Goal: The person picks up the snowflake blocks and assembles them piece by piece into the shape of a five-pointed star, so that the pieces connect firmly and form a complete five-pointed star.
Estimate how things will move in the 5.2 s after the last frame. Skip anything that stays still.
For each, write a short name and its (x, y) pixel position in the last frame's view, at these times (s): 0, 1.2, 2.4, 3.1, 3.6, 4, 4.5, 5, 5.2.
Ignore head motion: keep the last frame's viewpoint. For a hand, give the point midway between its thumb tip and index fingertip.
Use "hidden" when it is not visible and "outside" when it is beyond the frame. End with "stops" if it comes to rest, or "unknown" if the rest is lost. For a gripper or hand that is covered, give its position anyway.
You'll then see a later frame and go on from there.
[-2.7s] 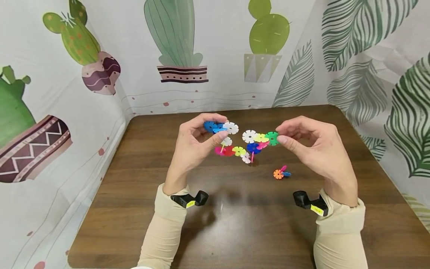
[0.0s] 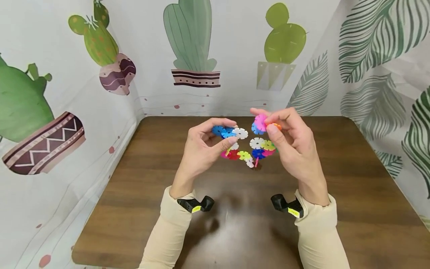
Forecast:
large multicolored snowflake block assembly: (244, 147) (245, 151) (247, 152) (246, 150) (247, 150) (248, 152) (246, 145) (252, 156) (249, 165)
small orange, pink and blue snowflake block cluster: (264, 125) (257, 135) (258, 138) (256, 136) (256, 138) (256, 137) (250, 120) (261, 140) (247, 146)
left hand: (236, 132) (239, 138) (241, 139) (238, 136) (240, 137) (240, 138) (232, 128) (241, 134) (245, 138)
right hand: (268, 126) (257, 133) (257, 138) (256, 137) (257, 142) (256, 139) (262, 152) (264, 155) (258, 165)

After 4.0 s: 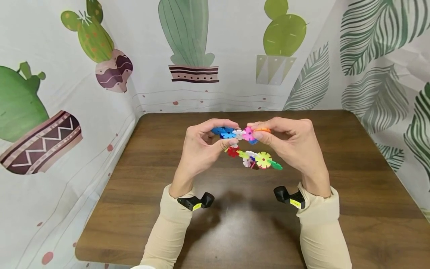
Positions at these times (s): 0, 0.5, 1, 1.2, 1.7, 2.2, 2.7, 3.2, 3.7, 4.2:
large multicolored snowflake block assembly: (246, 149) (244, 142) (250, 153) (247, 162) (245, 164) (248, 162) (250, 161) (250, 153) (251, 154) (256, 139)
small orange, pink and blue snowflake block cluster: (254, 134) (248, 117) (259, 137) (245, 143) (238, 143) (235, 137) (238, 138) (235, 132) (238, 135) (251, 116)
left hand: (238, 134) (230, 125) (239, 131) (243, 135) (240, 142) (227, 136) (231, 140) (229, 134) (232, 138) (228, 127)
right hand: (254, 136) (261, 149) (262, 152) (256, 162) (258, 162) (262, 156) (266, 154) (264, 150) (265, 153) (276, 134)

